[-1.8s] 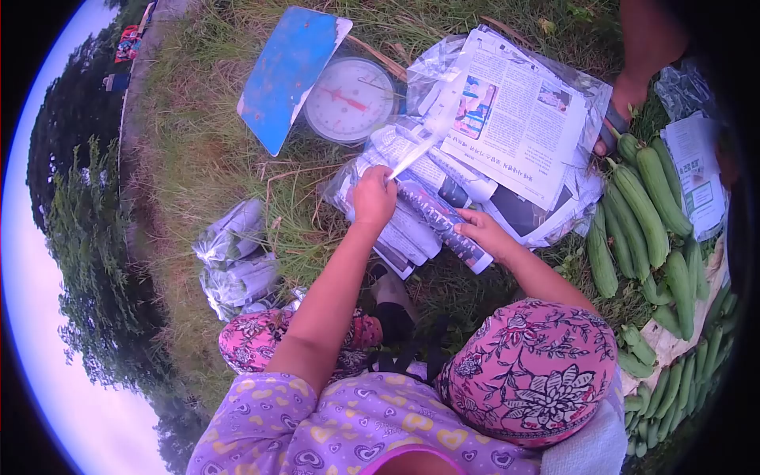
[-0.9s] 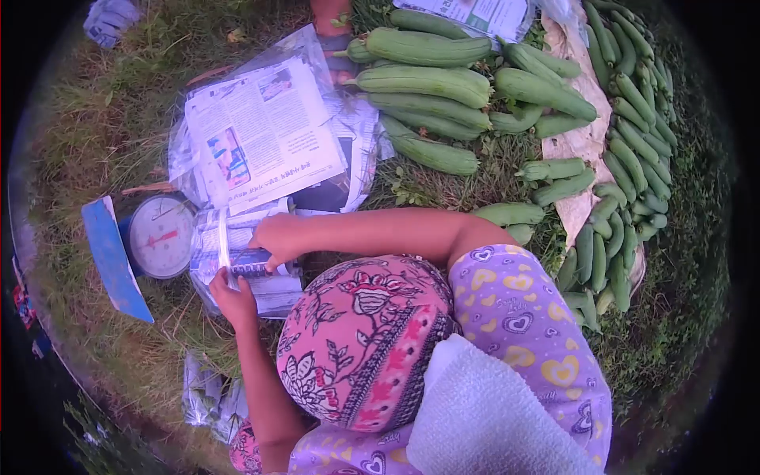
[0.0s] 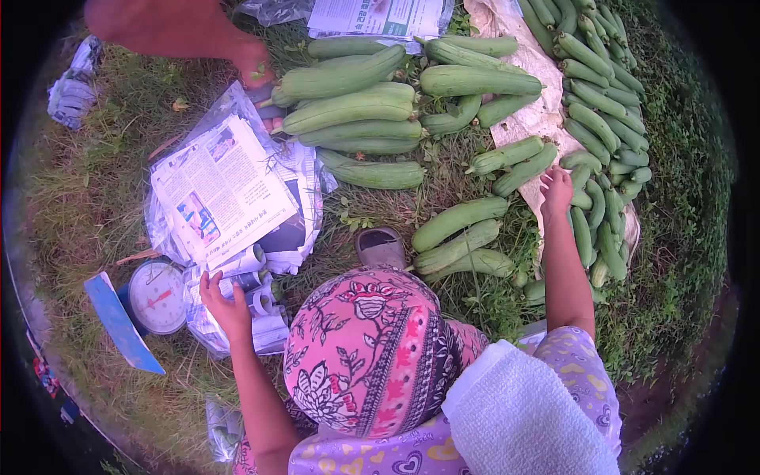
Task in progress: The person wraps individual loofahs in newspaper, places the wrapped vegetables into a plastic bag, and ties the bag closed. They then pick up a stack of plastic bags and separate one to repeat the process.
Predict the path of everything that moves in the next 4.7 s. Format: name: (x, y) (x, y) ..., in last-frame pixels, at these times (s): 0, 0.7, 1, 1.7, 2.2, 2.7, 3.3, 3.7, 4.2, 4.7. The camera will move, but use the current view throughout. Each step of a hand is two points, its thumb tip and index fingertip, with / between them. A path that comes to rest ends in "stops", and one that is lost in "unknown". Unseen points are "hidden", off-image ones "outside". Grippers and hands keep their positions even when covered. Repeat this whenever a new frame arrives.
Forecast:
thick green loofah: (479, 81) (485, 93) (506, 141) (493, 133) stops
long green loofah: (458, 220) (458, 220) (458, 220) (458, 220) (443, 225) (285, 182) (220, 211) (222, 207) (222, 207) (206, 202)
left hand: (234, 287)/(219, 275) (245, 283)/(232, 271) (250, 277)/(238, 264) (253, 277)/(242, 264) (247, 281)/(235, 269) (234, 266)/(223, 256) (222, 269)/(217, 256) (218, 268)/(213, 259) (218, 259)/(212, 250) (200, 224)/(196, 219)
right hand: (555, 167)/(552, 165) (486, 107)/(482, 77) (516, 149)/(505, 124) (478, 165)/(473, 154) (481, 220)/(465, 199) (349, 169)/(324, 136) (243, 201)/(230, 186) (262, 231)/(258, 226) (250, 219)/(252, 214) (213, 215)/(214, 205)

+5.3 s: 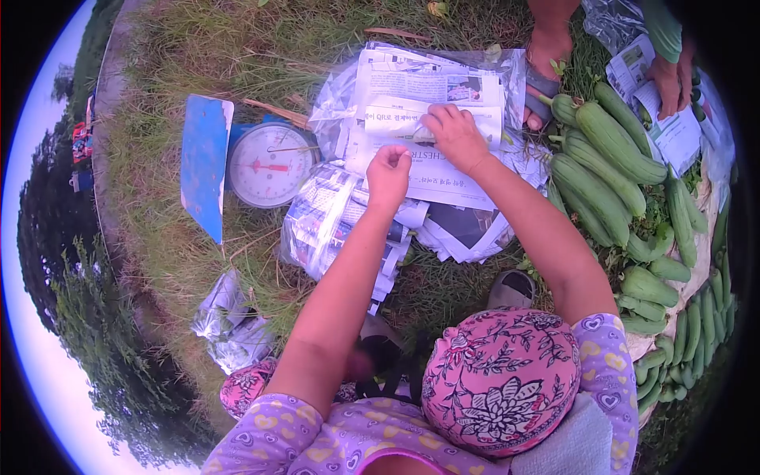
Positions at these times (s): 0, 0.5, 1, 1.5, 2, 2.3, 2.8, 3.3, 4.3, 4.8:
clear plastic bag of wrapped loofahs: (338, 223) (338, 223) (338, 223) (343, 234) (348, 228) (345, 229) (344, 239) (338, 245) (329, 249) (327, 246)
long green loofah: (432, 121) (386, 136) (382, 185) (284, 290) (325, 329) (353, 326) (345, 318) (344, 308) (320, 308) (322, 310)
newspaper sheet with colorful pictures: (432, 113) (388, 134) (393, 175) (334, 217) (345, 304) (368, 309) (357, 305) (354, 297) (324, 304) (325, 307)
left hand: (411, 156)/(405, 149) (395, 145)/(408, 138) (372, 167)/(376, 163) (310, 281)/(298, 274) (313, 280)/(305, 271) (302, 282)/(302, 275) (299, 285)/(308, 284) (301, 289)/(297, 285) (303, 309)/(295, 302) (312, 312)/(301, 305)
right hand: (438, 132)/(427, 121) (415, 167)/(411, 134) (410, 213)/(415, 157) (292, 369)/(303, 283) (332, 356)/(336, 331) (360, 348)/(361, 324) (348, 332)/(353, 313) (360, 332)/(355, 298) (327, 324)/(326, 293) (331, 326)/(323, 298)

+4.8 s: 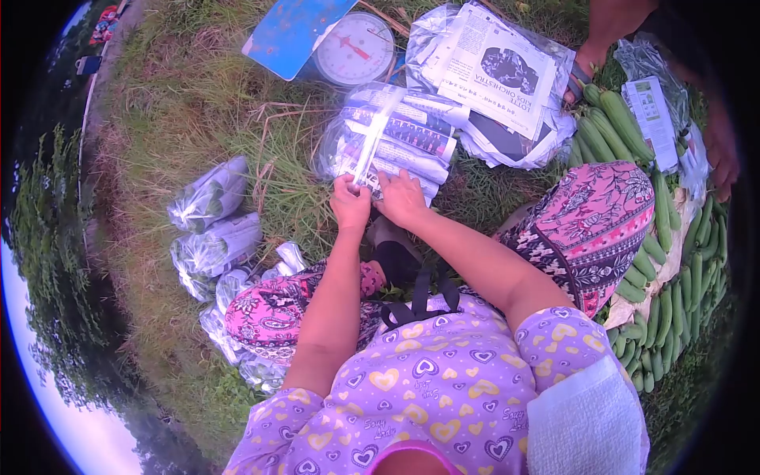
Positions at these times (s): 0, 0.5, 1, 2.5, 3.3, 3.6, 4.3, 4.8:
clear plastic bag of wrapped loofahs: (384, 138) (383, 137) (385, 132) (386, 138) (382, 135) (380, 141) (373, 152) (375, 151)
long green loofah: (380, 184) hidden hidden (389, 197) stops
newspaper sheet with colorful pictures: (380, 184) hidden hidden (389, 197) stops
left hand: (364, 188)/(351, 179) (362, 186)/(353, 176) (363, 190)/(359, 183) (396, 96)/(389, 93) (414, 116)/(406, 100) (346, 206)/(334, 196) (355, 196)/(348, 192) (367, 211)/(348, 192)
right hand: (381, 205)/(384, 172) (386, 205)/(372, 176) (382, 197)/(370, 178) (445, 122)/(446, 98) (445, 114)/(445, 99) (417, 95)/(402, 84) (407, 102)/(407, 95) (408, 105)/(408, 98)

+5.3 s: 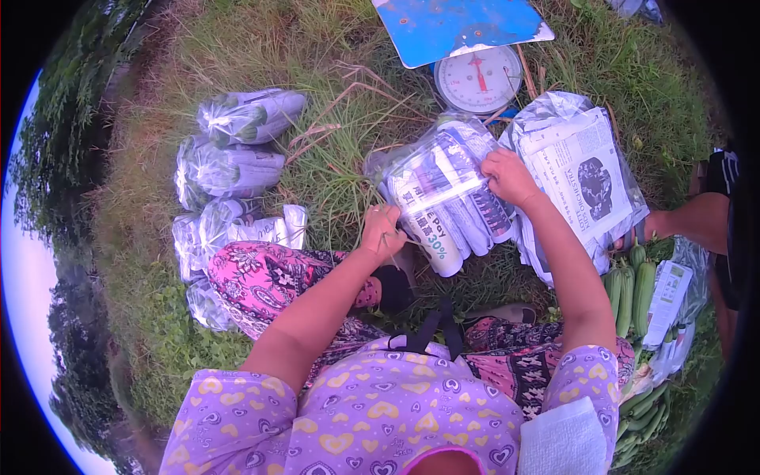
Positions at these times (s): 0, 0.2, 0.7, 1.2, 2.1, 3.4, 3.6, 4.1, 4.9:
left hand: (400, 231)/(396, 217) (395, 255)/(398, 226) (397, 270)/(404, 230) (403, 252)/(400, 225) (410, 243)/(402, 224) (411, 246)/(403, 228) (406, 253)/(402, 229) (408, 239)/(403, 229) (398, 204)/(399, 208)
right hand: (495, 178)/(490, 177) (496, 183)/(489, 182) (502, 195)/(493, 192) (515, 168)/(506, 154) (501, 160)/(490, 156) (495, 187)/(494, 176) (502, 187)/(500, 179) (498, 191)/(500, 188) (492, 177)/(495, 174)

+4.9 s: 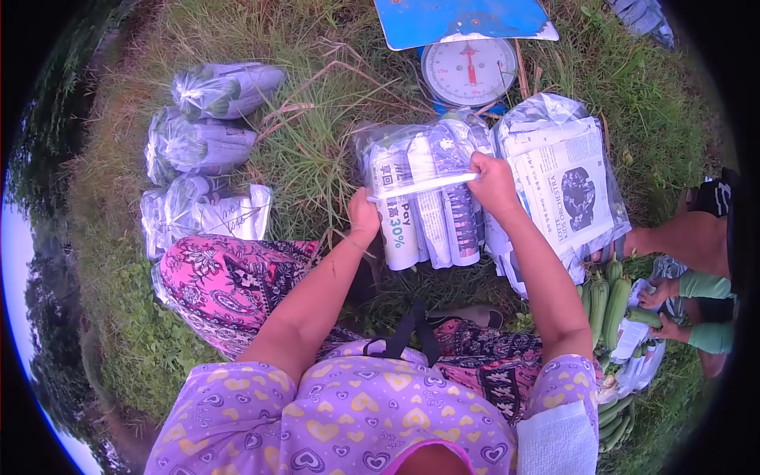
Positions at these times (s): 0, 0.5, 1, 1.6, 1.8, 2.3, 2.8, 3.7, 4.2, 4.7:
loofah wrapped in dark-printed newspaper: (461, 214) (474, 214) (487, 215) (586, 223) (626, 170) outside outside outside outside outside
clear plastic bag of wrapped loofahs: (424, 188) (433, 184) (445, 187) (520, 169) (533, 102) outside outside outside stops
long green loofah: (395, 214) (406, 210) (416, 211) (455, 205) (452, 130) outside outside outside stops
newspaper sheet with colorful pictures: (395, 214) (406, 210) (416, 211) (455, 205) (452, 130) outside outside outside stops
left hand: (369, 192)/(370, 196) (379, 187)/(380, 186) (390, 179)/(389, 178) (420, 139)/(420, 139) (403, 55)/(402, 62) outside outside (326, 18)/outside (436, 103)/(435, 78) (477, 130)/(486, 99)
right hand: (472, 175)/(476, 173) (487, 175)/(491, 174) (496, 169)/(503, 170) (624, 156)/(648, 172) (653, 61)/(680, 78) outside outside (636, 373)/(641, 365) (637, 389)/(650, 374) outside/(548, 12)

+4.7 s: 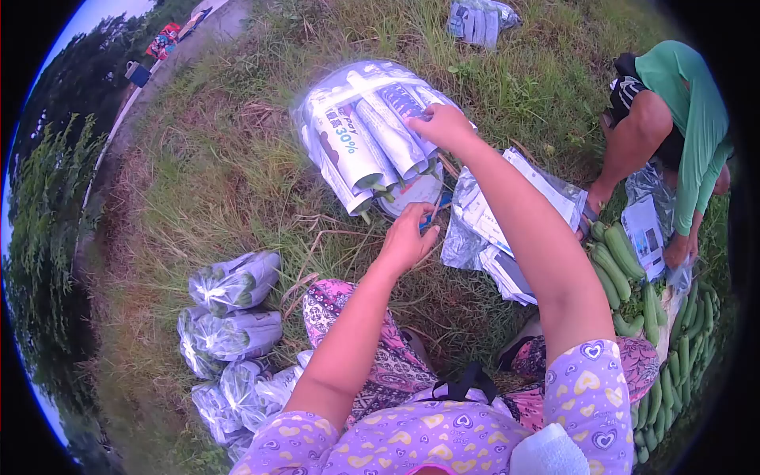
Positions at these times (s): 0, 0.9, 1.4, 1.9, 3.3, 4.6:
loofah wrapped in dark-printed newspaper: (404, 107) (475, 195) (570, 225) (547, 221) (420, 124) (541, 229)
left hand: (436, 230)/(430, 208) (424, 200)/(417, 178) (449, 266)/(446, 255) (440, 262)/(437, 251) (350, 147)/(347, 139) (354, 149)/(354, 142)
right hand: (408, 124)/(430, 120) (493, 237)/(491, 224) (567, 261)/(564, 250) (549, 256)/(547, 246) (441, 163)/(462, 142) (531, 258)/(545, 258)

